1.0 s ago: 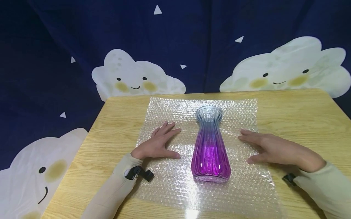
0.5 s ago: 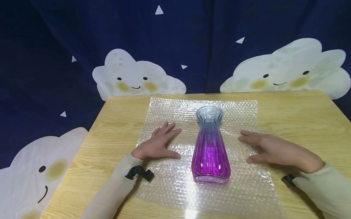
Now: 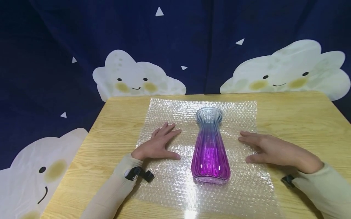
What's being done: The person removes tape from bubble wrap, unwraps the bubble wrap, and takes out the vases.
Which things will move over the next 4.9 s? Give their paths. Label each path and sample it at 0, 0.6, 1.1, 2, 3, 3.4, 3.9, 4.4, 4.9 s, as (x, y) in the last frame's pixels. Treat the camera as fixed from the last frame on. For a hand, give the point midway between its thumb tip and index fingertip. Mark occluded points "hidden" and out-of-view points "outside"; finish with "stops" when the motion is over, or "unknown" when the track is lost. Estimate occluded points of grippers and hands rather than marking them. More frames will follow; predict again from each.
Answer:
right hand: (242, 149) (244, 142) (245, 138) (242, 134) (237, 131) (235, 128) (232, 126) (228, 126) (223, 127)

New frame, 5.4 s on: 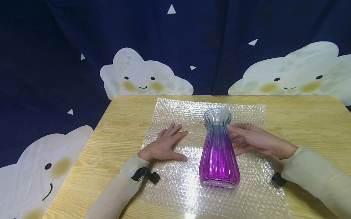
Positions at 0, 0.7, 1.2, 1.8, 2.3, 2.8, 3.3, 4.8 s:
right hand: (229, 128) (224, 130) (221, 130) (219, 129) (220, 128) (218, 126) stops

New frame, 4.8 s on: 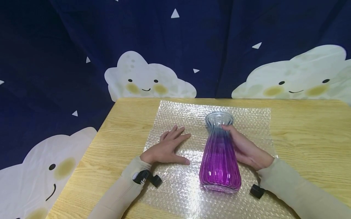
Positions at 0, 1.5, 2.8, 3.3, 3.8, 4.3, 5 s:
purple and blue ribbed glass vase: (220, 154) (224, 155) (226, 158) (226, 161) (227, 163) (227, 165) (227, 167)
right hand: (219, 128) (220, 130) (219, 129) (219, 131) (220, 133) (220, 135) (219, 141)

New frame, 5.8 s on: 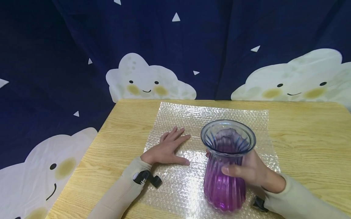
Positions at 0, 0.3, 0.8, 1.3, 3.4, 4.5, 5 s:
purple and blue ribbed glass vase: (226, 168) (227, 169) (227, 170) (227, 171) (231, 175) stops
right hand: (219, 151) (219, 155) (220, 158) (221, 160) (227, 172) (227, 169) (227, 169)

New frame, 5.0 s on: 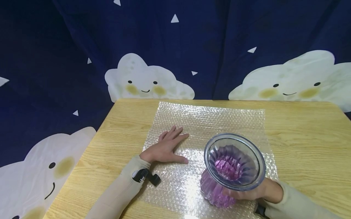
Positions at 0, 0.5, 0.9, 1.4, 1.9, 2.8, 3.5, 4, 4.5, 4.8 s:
purple and blue ribbed glass vase: (228, 172) (229, 172) (229, 172) (231, 171) (235, 167) (248, 154) (254, 146) (259, 142) (262, 137) (264, 135)
right hand: (225, 165) (223, 167) (223, 167) (227, 164) (229, 160) (239, 146) (248, 137) (253, 132) (258, 127) (261, 125)

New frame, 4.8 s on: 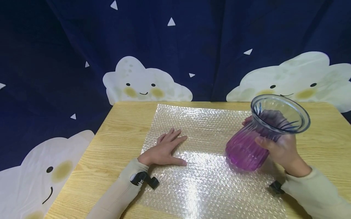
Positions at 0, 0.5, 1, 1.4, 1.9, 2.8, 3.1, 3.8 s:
purple and blue ribbed glass vase: (261, 136) (265, 133) (267, 130) (271, 128) (277, 125) (287, 120) (289, 120) (295, 118)
right hand: (257, 126) (262, 122) (265, 119) (269, 115) (276, 112) (287, 106) (289, 105) (293, 103)

